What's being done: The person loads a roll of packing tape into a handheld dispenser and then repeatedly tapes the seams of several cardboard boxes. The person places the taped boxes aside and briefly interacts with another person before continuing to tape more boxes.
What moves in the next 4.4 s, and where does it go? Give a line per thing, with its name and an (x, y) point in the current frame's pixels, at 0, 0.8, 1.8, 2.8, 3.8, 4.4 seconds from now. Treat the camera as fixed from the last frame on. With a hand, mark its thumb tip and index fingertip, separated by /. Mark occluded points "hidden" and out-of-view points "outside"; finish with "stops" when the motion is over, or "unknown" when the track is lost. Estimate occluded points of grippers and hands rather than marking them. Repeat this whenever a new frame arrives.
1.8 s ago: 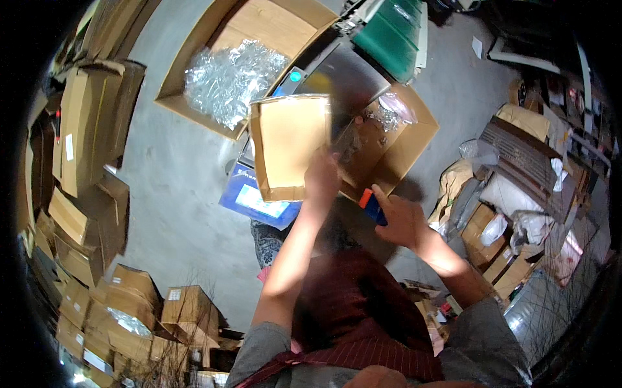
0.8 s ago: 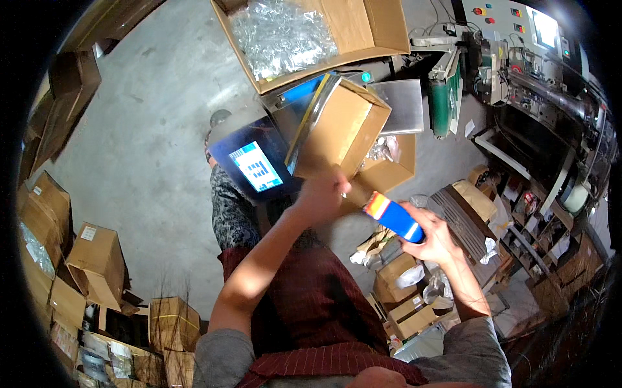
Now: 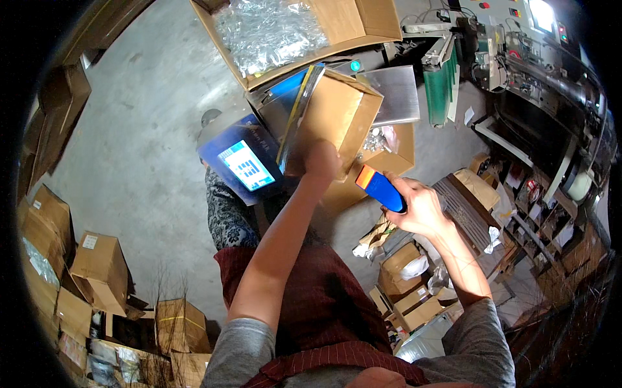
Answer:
shallow yellow and black cardboard box: (328, 121) (327, 125) (330, 127) (315, 376) hidden outside
blue and orange tape dispenser: (381, 189) (375, 188) (376, 190) outside outside hidden
left hand: (337, 154)/(331, 156) (341, 160)/(331, 159) (340, 178)/(332, 154) outside/(295, 379) unknown
right hand: (393, 208)/(389, 173) (379, 211)/(383, 171) (382, 211)/(390, 180) outside outside (287, 373)/(317, 361)

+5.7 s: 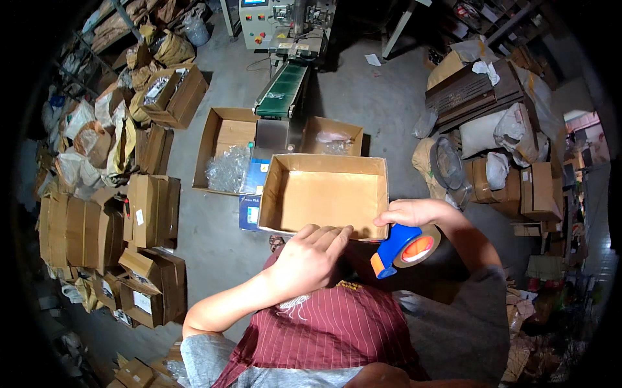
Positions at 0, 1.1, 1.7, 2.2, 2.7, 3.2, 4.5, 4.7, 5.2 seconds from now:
shallow yellow and black cardboard box: (324, 196) (257, 244) (262, 188) (259, 179) (262, 177) (262, 177) (280, 172) stops
blue and orange tape dispenser: (404, 249) (335, 253) (334, 203) (310, 177) (297, 191) (295, 183) (287, 166) stops
left hand: (330, 257)/(346, 229) (277, 202)/(279, 192) (293, 192)/(293, 195) (284, 177)/(283, 174) (286, 196)/(291, 201) (287, 190)/(287, 190) (301, 177)/(305, 177) (303, 178)/(306, 178) (312, 177)/(310, 180)
right hand: (376, 221)/(378, 232) (310, 246)/(334, 238) (330, 202)/(336, 200) (312, 172)/(312, 172) (299, 184)/(300, 184) (303, 192)/(293, 171) (300, 163)/(281, 162) stops

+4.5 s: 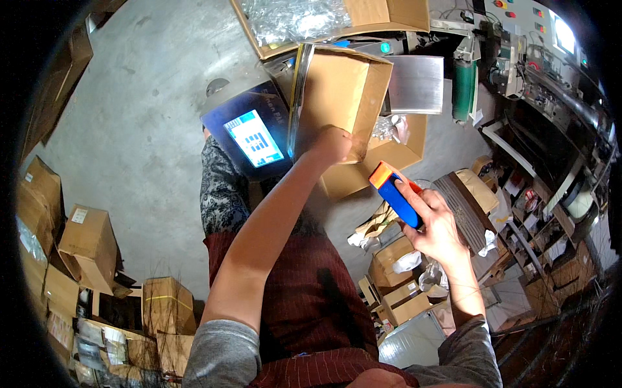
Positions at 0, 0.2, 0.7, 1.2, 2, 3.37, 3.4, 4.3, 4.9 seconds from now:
shallow yellow and black cardboard box: (339, 104) (337, 103) (337, 106) (336, 106) (334, 107) (332, 109) (333, 109) (325, 107) (338, 150)
blue and orange tape dispenser: (397, 195) (395, 196) (391, 197) (393, 199) (402, 193) (382, 161) (381, 160) (370, 181) (381, 193)
left hand: (347, 143)/(349, 147) (346, 145)/(348, 146) (355, 159)/(348, 153) (353, 156)/(352, 154) (358, 164)/(349, 140) (347, 165)/(346, 148) (350, 166)/(347, 148) (353, 142)/(349, 133) (283, 160)/(290, 149)
right hand: (411, 227)/(401, 184) (410, 228)/(399, 184) (403, 228)/(399, 186) (405, 229)/(400, 187) (412, 221)/(415, 180) (399, 179)/(390, 148) (397, 177)/(388, 148) (372, 192)/(374, 172) (377, 204)/(389, 182)

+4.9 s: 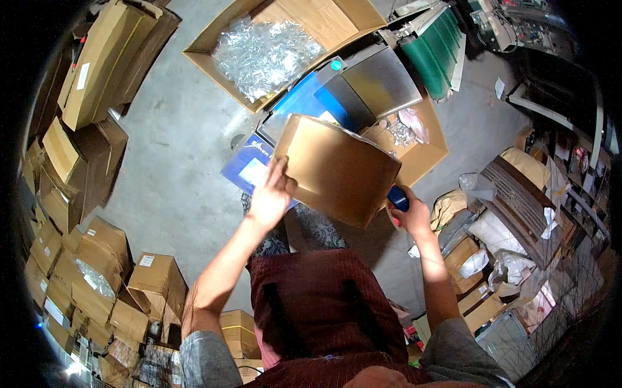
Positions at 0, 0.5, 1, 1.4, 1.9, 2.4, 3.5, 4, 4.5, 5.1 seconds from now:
shallow yellow and black cardboard box: (335, 170) (315, 140) (318, 136) (316, 131) (296, 127) (296, 127) (307, 127) (309, 130) (312, 136) (312, 136)
blue and orange tape dispenser: (397, 200) (399, 200) (395, 196) (395, 185) (390, 175) (380, 170) (386, 150) (385, 154) (389, 157) (388, 160)
left hand: (286, 190)/(291, 180) (303, 144)/(310, 124) (326, 198)/(321, 189) (349, 172)/(344, 172) (341, 149)/(343, 156) (353, 150)/(351, 153) (349, 123)/(343, 124) (350, 124)/(348, 125) (347, 134)/(342, 120) (352, 145)/(348, 135)
right hand: (394, 211)/(403, 186) (401, 215)/(410, 189) (404, 219)/(406, 182) (401, 206)/(406, 170) (400, 200)/(400, 160) (398, 197)/(388, 154) (395, 180)/(389, 135) (390, 181)/(402, 125) (393, 179)/(420, 122) (392, 183)/(414, 135)

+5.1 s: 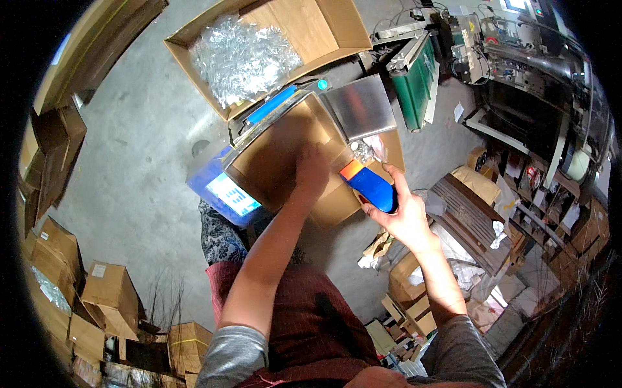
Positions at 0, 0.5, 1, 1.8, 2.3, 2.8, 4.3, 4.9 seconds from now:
shallow yellow and black cardboard box: (286, 152) (287, 151) (281, 149) (288, 255) (283, 256) (290, 237) (271, 155) (275, 152)
blue and orange tape dispenser: (368, 186) (369, 192) (366, 198) (391, 294) (335, 237) (340, 244) (347, 223) (354, 203)
left hand: (322, 163)/(320, 153) (321, 162)/(321, 152) (325, 166)/(320, 156) (275, 242)/(288, 233) (252, 229)/(270, 219) (299, 204)/(302, 196) (319, 201)/(312, 204) (304, 154)/(295, 160)
right hand: (371, 207)/(394, 164) (369, 216)/(381, 181) (374, 220)/(372, 189) (399, 313)/(400, 304) (350, 258)/(336, 223) (310, 255)/(320, 213) (356, 251)/(360, 211) (354, 227)/(368, 188)

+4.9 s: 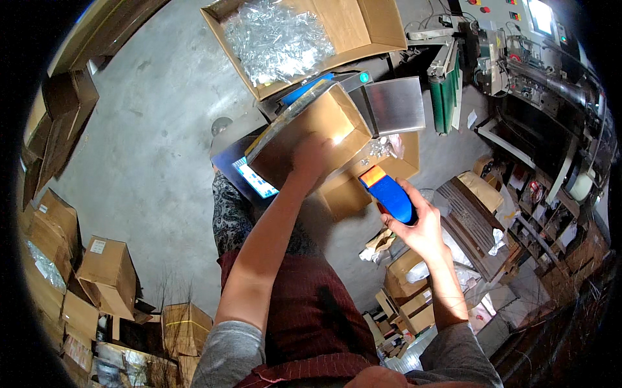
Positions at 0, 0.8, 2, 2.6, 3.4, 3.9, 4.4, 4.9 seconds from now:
shallow yellow and black cardboard box: (308, 137) (308, 139) (319, 144) (354, 196) (363, 190) (354, 203) (340, 215) (313, 244)
blue and orange tape dispenser: (388, 195) (384, 189) (398, 212) (391, 224) (403, 236) (403, 244) (379, 236) (351, 278)
left hand: (335, 143)/(324, 147) (336, 152)/(329, 153) (354, 168)/(352, 152) (351, 173)/(356, 175) (344, 204)/(358, 185) (344, 218)/(357, 189) (334, 209)/(344, 192) (317, 236)/(312, 227)
right hand: (386, 218)/(402, 182) (382, 211)/(400, 174) (400, 239)/(407, 200) (395, 247)/(393, 212) (403, 259)/(406, 224) (398, 266)/(406, 237) (370, 265)/(376, 235) (338, 304)/(344, 278)

